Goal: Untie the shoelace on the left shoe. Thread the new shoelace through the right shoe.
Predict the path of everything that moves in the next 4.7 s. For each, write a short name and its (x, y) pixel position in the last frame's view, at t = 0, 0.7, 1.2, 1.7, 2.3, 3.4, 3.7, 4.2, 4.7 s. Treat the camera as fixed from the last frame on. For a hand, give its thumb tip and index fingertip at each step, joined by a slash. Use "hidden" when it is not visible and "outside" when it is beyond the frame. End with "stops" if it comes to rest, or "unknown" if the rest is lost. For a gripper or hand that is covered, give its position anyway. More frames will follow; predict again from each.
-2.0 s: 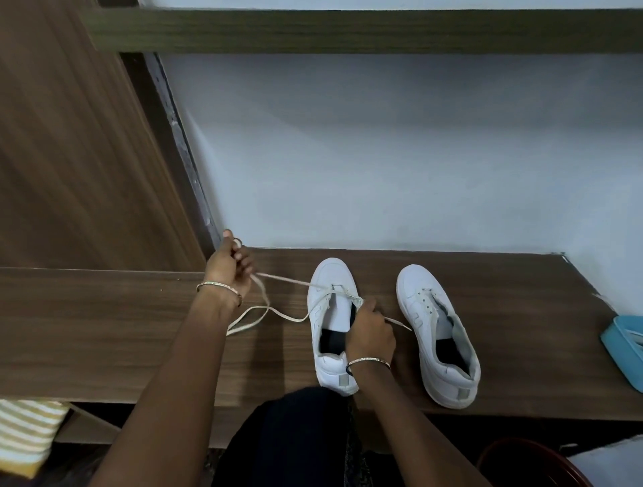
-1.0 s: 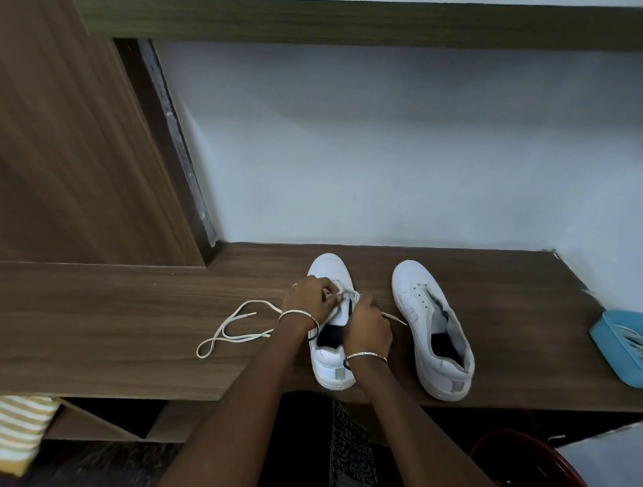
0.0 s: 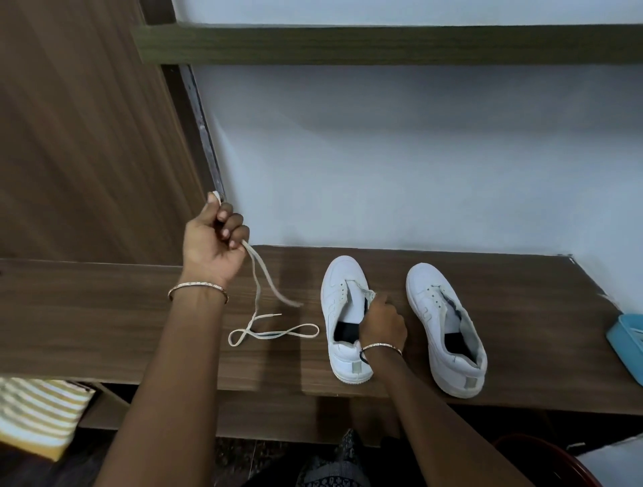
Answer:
white shoelace: (257, 293) (273, 323) (309, 282) (480, 255) outside hidden hidden hidden hidden
white shoelace: hidden hidden hidden hidden hidden outside outside outside (639, 334)
left hand: (221, 197)/(222, 202) (264, 259)/(260, 263) (308, 300)/(308, 282) (379, 275)/(370, 294) (615, 287)/(630, 320) (565, 427)/(574, 433) (626, 382)/outside (625, 343)/outside (588, 326)/(607, 330)
right hand: (374, 311)/(380, 301) (269, 341)/(279, 316) (317, 258)/(314, 272) (493, 229)/(511, 250) (604, 332)/(637, 377) (635, 447)/(636, 455) outside outside outside

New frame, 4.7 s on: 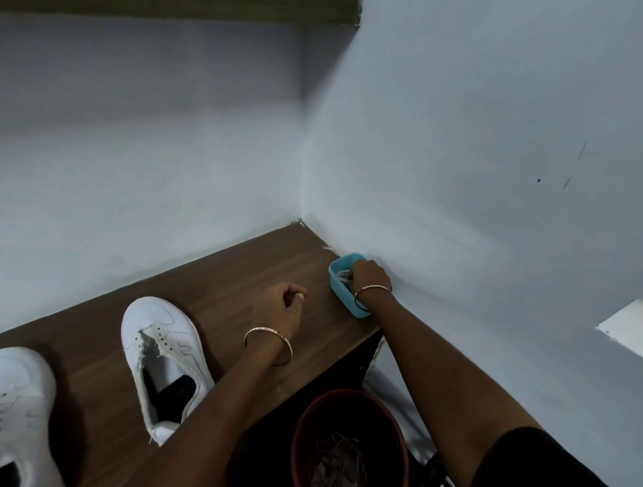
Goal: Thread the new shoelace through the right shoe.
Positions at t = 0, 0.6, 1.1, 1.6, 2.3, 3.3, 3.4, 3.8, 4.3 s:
white shoelace: (345, 275) (353, 261) (343, 276) (280, 291) (235, 338) (236, 312) (229, 306) (189, 320) (195, 375)
blue plastic container: (349, 285) (349, 285) (358, 282) (299, 292) (252, 348) (249, 363) stops
left hand: (298, 296)/(308, 295) (290, 294)/(301, 293) (287, 302)/(297, 302) (236, 301)/(244, 301) (210, 329)/(224, 326) (184, 341)/(193, 334) (187, 333)/(191, 325) (169, 365)/(186, 381) outside
right hand: (355, 272)/(357, 268) (346, 266)/(354, 270) (334, 291)/(345, 284) (279, 306)/(281, 299) (231, 342)/(245, 344) (238, 306)/(243, 305) (228, 301)/(234, 294) (182, 322)/(171, 315) (207, 359)/(193, 345)

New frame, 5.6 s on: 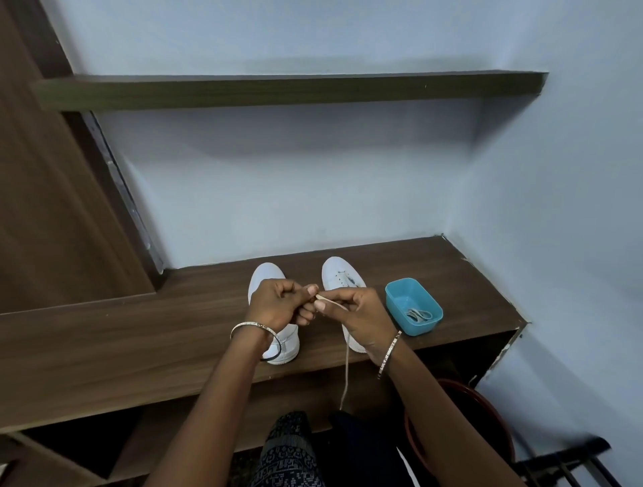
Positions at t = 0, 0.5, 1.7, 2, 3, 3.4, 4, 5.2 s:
white shoelace: (344, 326) (390, 330) (375, 343) (371, 373) (322, 289) (323, 290) (306, 280) (348, 275)
white sneaker: (347, 301) (347, 301) (337, 318) (336, 318) (335, 314) stops
left hand: (315, 286)/(311, 303) (327, 281)/(325, 288) (329, 289)/(324, 288) (317, 290)/(323, 282) (319, 290)/(320, 285) (321, 282)/(321, 284) (260, 261)/(264, 260) (290, 269)/(297, 273)
right hand: (319, 304)/(315, 295) (380, 256)/(375, 249) (347, 276)/(347, 274) (334, 289)/(334, 285) (326, 289)/(325, 288) (330, 293)/(331, 288) (341, 293)/(344, 289) (376, 271)/(380, 279)

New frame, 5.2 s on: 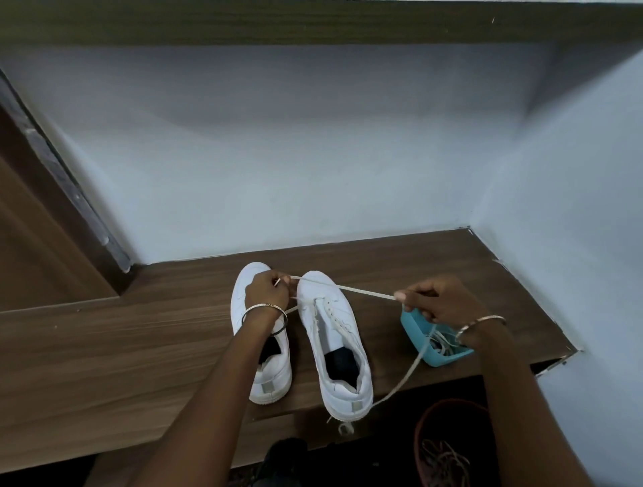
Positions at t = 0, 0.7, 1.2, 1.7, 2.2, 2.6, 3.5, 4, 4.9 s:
white shoelace: (357, 291) (347, 275) (326, 258) (324, 276) (347, 265) (335, 267) (327, 285) (305, 301) (277, 284)
left hand: (282, 278)/(291, 283) (365, 273)/(370, 267) (240, 256)/(260, 253) (241, 263)/(241, 254) (344, 265)/(352, 275) (314, 266)/(322, 266) (341, 284)/(350, 289) (297, 267)/(301, 284) (321, 278)/(308, 283)
right hand: (396, 292)/(400, 303) (361, 268)/(359, 264) (420, 273)/(416, 269) (437, 262)/(431, 258) (363, 264)/(360, 261) (371, 274)/(367, 261) (347, 283)/(342, 276) (345, 294)/(346, 284) (339, 300)/(341, 299)

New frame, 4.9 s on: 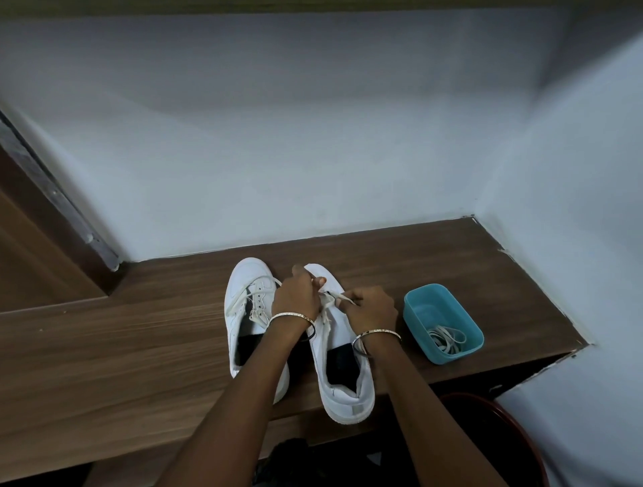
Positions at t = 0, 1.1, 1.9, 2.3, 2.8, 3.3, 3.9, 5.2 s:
white shoelace: (271, 281) (273, 289) (275, 289) (276, 290) (276, 293) (330, 295) (320, 298) (347, 288)
left hand: (318, 274)/(305, 279) (318, 281)/(316, 297) (323, 295)/(325, 300) (328, 293)/(326, 299) (329, 291)/(325, 299) (272, 276)/(280, 270) (291, 299)/(296, 282) (272, 56)/(299, 79)
right hand: (338, 297)/(340, 296) (333, 301)/(336, 297) (333, 301)/(338, 299) (335, 286)/(336, 299) (333, 298)/(333, 297) (436, 251)/(434, 240) (346, 299)/(339, 295) (405, 164)/(409, 156)

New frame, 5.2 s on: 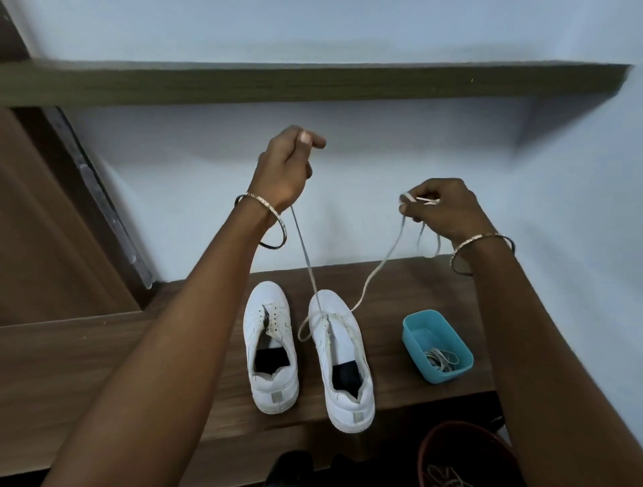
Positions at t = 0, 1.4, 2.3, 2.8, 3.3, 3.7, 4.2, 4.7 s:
white shoelace: (352, 304) (332, 296) (369, 252) (352, 244) (356, 227) (342, 236) (352, 249) (369, 266)
left hand: (302, 133)/(320, 146) (315, 197)/(320, 194) (325, 262)/(330, 288) (356, 185)/(372, 205) (334, 284)/(317, 282) (334, 331)/(327, 313) (348, 304)/(348, 306) (339, 290)/(339, 285)
right hand: (399, 207)/(402, 201) (358, 181)/(345, 184) (468, 162)/(454, 178) (324, 268)/(327, 256) (345, 223)/(337, 240) (334, 216)/(324, 234) (353, 223)/(345, 238) (368, 250)/(361, 266)

